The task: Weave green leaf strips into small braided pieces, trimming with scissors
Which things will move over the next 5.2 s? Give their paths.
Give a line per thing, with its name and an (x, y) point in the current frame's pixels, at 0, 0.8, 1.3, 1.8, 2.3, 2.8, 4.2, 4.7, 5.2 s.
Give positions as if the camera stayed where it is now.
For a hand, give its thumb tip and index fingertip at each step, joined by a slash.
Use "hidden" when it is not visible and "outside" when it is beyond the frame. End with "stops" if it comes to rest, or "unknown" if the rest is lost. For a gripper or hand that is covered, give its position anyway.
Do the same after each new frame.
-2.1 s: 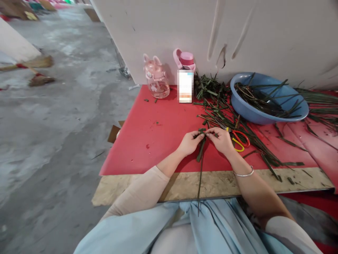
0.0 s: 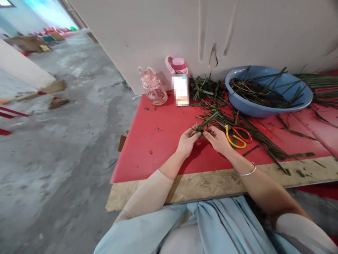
woven green leaf piece: (201, 128) (200, 130) (200, 131) (196, 130) (205, 133) (206, 133) (205, 134) (209, 130) (209, 134)
left hand: (201, 133)/(199, 127) (201, 133)/(198, 132) (203, 133)/(200, 133) (197, 130)/(196, 131) (205, 138)/(202, 135) (193, 129)/(201, 132) (201, 134)/(202, 132) (193, 127)/(200, 127) (207, 137)/(206, 136)
right hand: (204, 133)/(205, 135) (201, 137)/(203, 132) (201, 139)/(201, 126) (232, 132)/(233, 128) (210, 136)/(208, 129) (210, 129)/(211, 131) (208, 136)/(207, 136) (213, 128)/(215, 128) (209, 134)/(210, 134)

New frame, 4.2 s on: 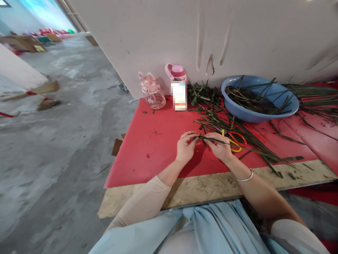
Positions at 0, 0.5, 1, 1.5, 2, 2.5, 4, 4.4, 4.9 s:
woven green leaf piece: (202, 138) (206, 134) (206, 138) (199, 133) (196, 134) (196, 134) (190, 135) (196, 140) (201, 142)
yellow and red handled scissors: (232, 139) (232, 139) (232, 139) (232, 139) (232, 139) (232, 139) (227, 143) (216, 149) (219, 149)
left hand: (199, 138)/(199, 136) (191, 131)/(197, 131) (204, 141)/(203, 140) (199, 136)/(199, 136) (199, 138)/(195, 138) (197, 136)/(194, 137) (197, 138)/(194, 135) (202, 143)/(200, 140) (206, 149)/(207, 146)
right hand: (205, 140)/(204, 139) (210, 132)/(212, 132) (206, 138)/(207, 138) (207, 136)/(209, 141) (206, 140)/(205, 143) (203, 143)/(204, 147) (218, 144)/(221, 133) (209, 150)/(210, 138) (210, 143)/(211, 144)

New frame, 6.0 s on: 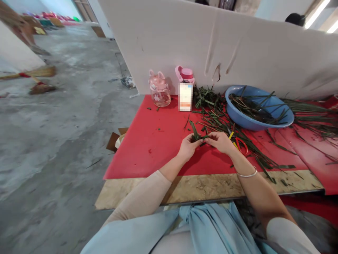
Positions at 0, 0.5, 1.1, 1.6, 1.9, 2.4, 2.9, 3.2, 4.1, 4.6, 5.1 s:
woven green leaf piece: (198, 136) (204, 134) (207, 138) (205, 138) (205, 137) (205, 139) (206, 138) (205, 138) (206, 141) (206, 138) (204, 139)
left hand: (203, 140)/(200, 137) (203, 141)/(198, 129) (199, 135)/(206, 138) (199, 135)/(203, 136) (202, 137)/(201, 136) (198, 135)/(201, 136) (201, 137)/(201, 135) (202, 138)/(201, 137) (201, 141)/(205, 140) (204, 139)/(202, 135) (201, 138)/(203, 136)
right hand: (206, 140)/(206, 141) (214, 135)/(211, 135) (211, 136)/(212, 134) (210, 137)/(211, 132) (209, 140)/(210, 132) (204, 143)/(202, 140) (204, 143)/(202, 139) (204, 143)/(202, 139) (206, 140)/(206, 144) (205, 141)/(205, 140) (205, 144)/(207, 141)

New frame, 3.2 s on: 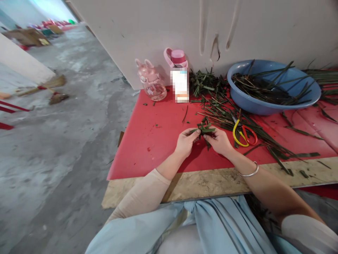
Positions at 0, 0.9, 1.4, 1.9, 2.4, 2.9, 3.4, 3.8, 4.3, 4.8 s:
woven green leaf piece: (204, 131) (205, 134) (205, 130) (202, 131) (204, 125) (207, 129) (206, 101) hidden hidden hidden
left hand: (200, 131)/(200, 130) (199, 135)/(203, 133) (202, 132)/(200, 128) (198, 131)/(202, 128) (187, 124)/(194, 123) (189, 123)/(194, 125) (191, 125)/(194, 125) (194, 127)/(195, 127) stops
right hand: (204, 136)/(202, 132) (204, 133)/(206, 137) (204, 134)/(204, 132) (204, 137)/(206, 134) (207, 132)/(207, 128) (207, 129)/(208, 133) (204, 100)/(206, 106) (190, 119)/(191, 118) (225, 124)/(222, 125) (271, 105)/(268, 98)

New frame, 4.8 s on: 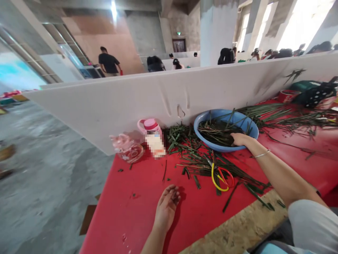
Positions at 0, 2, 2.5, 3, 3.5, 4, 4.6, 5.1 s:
long green leaf strip: hidden hidden hidden hidden hidden (206, 131) (215, 117) (209, 124)

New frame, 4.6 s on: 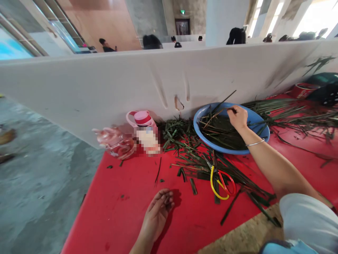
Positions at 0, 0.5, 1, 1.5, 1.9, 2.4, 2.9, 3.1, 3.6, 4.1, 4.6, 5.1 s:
yellow and red handled scissors: (219, 179) (219, 179) (219, 179) (219, 179) (219, 179) (220, 181) (203, 214) (213, 185) (223, 182) stops
long green leaf strip: (220, 113) (212, 122) (158, 200) (158, 194) (160, 198) (159, 200) (148, 202) (153, 202) (162, 205) (167, 204) (168, 203) (168, 197)
left hand: (165, 197)/(167, 192) (167, 203)/(169, 197) (165, 205)/(169, 189) (147, 197)/(154, 191) (156, 197)/(157, 192) (156, 194)/(157, 195) (144, 196)/(148, 199) (150, 196)/(153, 198) (165, 200)/(166, 199) (176, 207)/(173, 199) (170, 206)/(171, 198) (159, 198)/(157, 200)
right hand: (228, 111)/(227, 112) (221, 128)/(217, 123) (174, 191)/(163, 186) (183, 189)/(179, 185) (179, 192)/(176, 191) (223, 184)/(222, 170) (210, 211)/(202, 202) (218, 187)/(213, 178) (178, 207)/(179, 204) (182, 205)/(185, 212) (181, 205)/(180, 206) (185, 197)/(184, 192)

